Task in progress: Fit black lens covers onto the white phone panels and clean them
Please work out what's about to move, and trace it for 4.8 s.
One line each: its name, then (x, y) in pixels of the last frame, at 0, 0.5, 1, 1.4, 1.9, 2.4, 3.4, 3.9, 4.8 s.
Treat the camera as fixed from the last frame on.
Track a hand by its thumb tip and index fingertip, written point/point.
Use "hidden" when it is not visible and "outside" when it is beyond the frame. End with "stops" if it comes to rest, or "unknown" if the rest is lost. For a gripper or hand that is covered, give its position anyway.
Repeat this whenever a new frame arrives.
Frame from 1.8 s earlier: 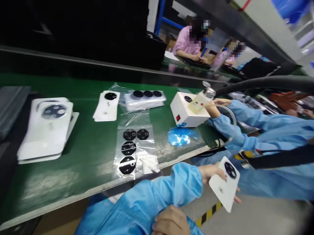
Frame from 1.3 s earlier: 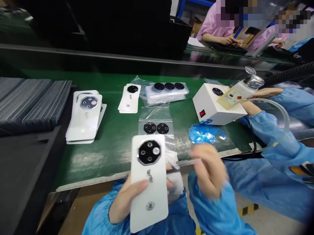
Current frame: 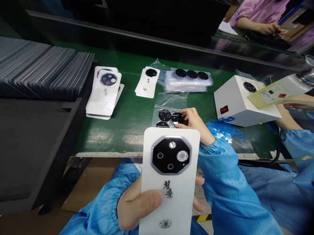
white phone back panel: (168, 189) (170, 191) (138, 156) (151, 158) (170, 177) (166, 175) (169, 184) (170, 190) (186, 206)
small white cleaning wipe: hidden hidden (181, 150) (179, 149) (185, 163) (182, 162) (201, 175) (202, 182) hidden
left hand: (172, 189)/(199, 176) (169, 193)/(200, 179) (126, 150)/(152, 132) (141, 137)/(162, 137) (160, 162)/(172, 141) (160, 166)/(169, 139) unknown
right hand: (176, 124)/(179, 115) (177, 123)/(179, 112) (177, 138)/(176, 136) (178, 142)/(178, 144) (179, 159)/(176, 163) (175, 155)/(171, 159) (194, 167)/(195, 171) (194, 176)/(195, 178) (174, 137)/(175, 141)

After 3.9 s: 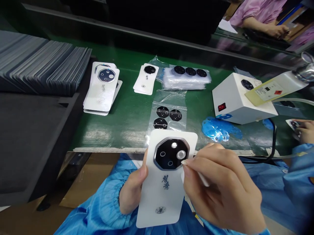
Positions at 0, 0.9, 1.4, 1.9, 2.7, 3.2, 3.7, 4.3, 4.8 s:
white phone back panel: (165, 180) (179, 195) (182, 193) (178, 188) (166, 176) (163, 178) (166, 171) (167, 158) (168, 163)
black lens cover: (176, 115) (176, 115) (176, 115) (174, 115) (178, 115) (178, 115) (182, 112) (177, 134) (178, 139)
left hand: (149, 161)/(172, 143) (154, 175)/(195, 153) (156, 174)/(191, 148) (160, 164)/(209, 157) (150, 152)/(202, 157) (147, 154)/(199, 155) (150, 144)/(171, 127) (160, 135)/(157, 116) (166, 143)/(160, 119)
right hand: (189, 167)/(188, 168) (171, 133)/(173, 137) (168, 131)/(168, 133) (169, 119)/(173, 110) (176, 121)/(180, 112) (177, 121)/(180, 110) (181, 119)/(182, 109) (176, 145)/(181, 122) (176, 151)/(179, 127)

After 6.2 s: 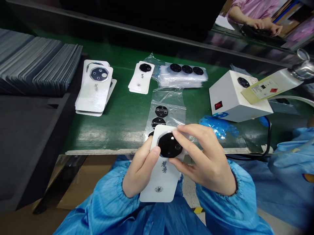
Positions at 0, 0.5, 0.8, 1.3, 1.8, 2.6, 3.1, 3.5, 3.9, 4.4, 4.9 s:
white phone back panel: (162, 165) (163, 168) (163, 169) (164, 169) (166, 172) (167, 175) (167, 175) (167, 173) (167, 173) (167, 170) (169, 169)
left hand: (159, 144)/(168, 132) (158, 146)/(169, 132) (159, 148)/(169, 132) (160, 149)/(170, 133) (162, 148)/(173, 134) (162, 147)/(170, 135) (161, 146)/(170, 133) (161, 149)/(172, 133) (160, 148)/(171, 133) (166, 153)/(173, 134) (167, 152)/(173, 136)
right hand: (171, 157)/(172, 133) (171, 160)/(175, 136) (171, 163)/(175, 138) (173, 164)/(176, 137) (175, 165)/(177, 137) (175, 162)/(176, 135) (175, 164)/(176, 135) (176, 164)/(177, 136) (175, 163)/(176, 135) (175, 161)/(176, 133) (193, 139)/(190, 136)

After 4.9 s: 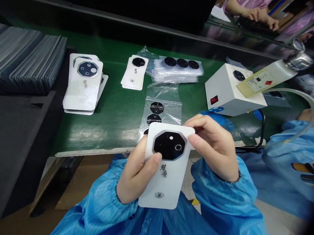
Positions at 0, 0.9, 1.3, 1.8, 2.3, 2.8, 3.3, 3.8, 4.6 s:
white phone back panel: (164, 167) (165, 167) (168, 168) (166, 168) (166, 167) (167, 170) (167, 174) (168, 172) (166, 165)
black lens cover: (169, 146) (167, 144) (169, 144) (165, 141) (166, 142) (167, 146) (166, 145) (168, 150) (165, 140)
left hand: (161, 149)/(167, 133) (161, 148)/(166, 135) (164, 154)/(169, 149) (161, 154)/(163, 161) (161, 156)/(164, 165) (161, 160)/(166, 166) (160, 161)/(167, 164) (163, 167)/(163, 179) (157, 150)/(157, 166)
right hand: (187, 135)/(185, 132) (179, 137)/(187, 145) (181, 137)/(187, 146) (176, 144)/(176, 149) (177, 146)/(180, 153) (178, 151)/(188, 160) (180, 150)/(179, 155) (180, 152)/(188, 160) (168, 153)/(171, 156)

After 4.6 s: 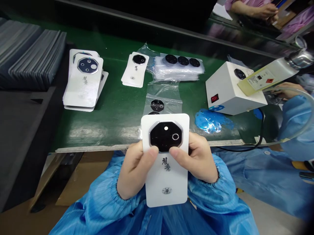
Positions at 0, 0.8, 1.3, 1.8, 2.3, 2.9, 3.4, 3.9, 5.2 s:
white phone back panel: (166, 161) (159, 148) (131, 71) (138, 72) stops
black lens cover: (166, 136) (157, 128) (133, 53) (138, 61) stops
small white cleaning wipe: hidden hidden (171, 135) (171, 135) (176, 117) (181, 115) (187, 113) stops
white phone back panel: (84, 81) (84, 81) (84, 81) (85, 68) (76, 60) (166, 153) (184, 148) (180, 150) (180, 167)
blue protective film: (87, 65) (87, 65) (87, 65) (91, 63) (80, 47) (166, 129) (186, 131) (183, 140) (182, 144)
left hand: (157, 146)/(158, 161) (162, 117)/(159, 124) (130, 51)/(128, 48) (99, 70)/(89, 60) (103, 63)/(57, 15) (164, 135)/(160, 103) (181, 140)/(185, 117) (181, 150)/(176, 123) (179, 144)/(186, 121)
right hand: (169, 148)/(171, 151) (167, 124)/(164, 136) (173, 103)/(172, 113) (166, 125)/(169, 122) (179, 119)/(180, 119) (178, 121)/(176, 112) (194, 134)/(187, 126) (197, 135)/(196, 134) (197, 138)/(194, 140)

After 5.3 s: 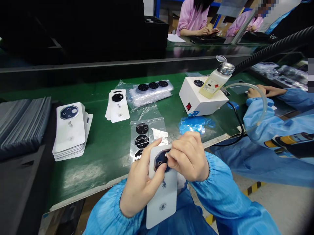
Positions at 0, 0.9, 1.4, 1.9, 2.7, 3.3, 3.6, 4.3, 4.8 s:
white phone back panel: (162, 185) (161, 188) (160, 190) (159, 185) (159, 186) (160, 190) (159, 184) (186, 192) (263, 181)
blue protective film: (162, 162) (164, 166) (163, 165) (162, 165) (161, 167) (160, 167) (160, 170) (190, 125) hidden
left hand: (162, 163)/(161, 141) (163, 167)/(164, 143) (161, 172)/(157, 143) (162, 173)/(160, 142) (161, 177)/(158, 148) (162, 174)/(156, 143) (161, 165)/(150, 134) (185, 169)/(169, 134) (266, 153)/(261, 148)
right hand: (169, 154)/(168, 156) (168, 155)/(164, 154) (171, 152)/(164, 149) (165, 152)/(168, 155) (169, 156)/(169, 159) (170, 164)/(169, 167) (172, 178)/(169, 185) (190, 128)/(189, 124) (189, 128)/(188, 125)

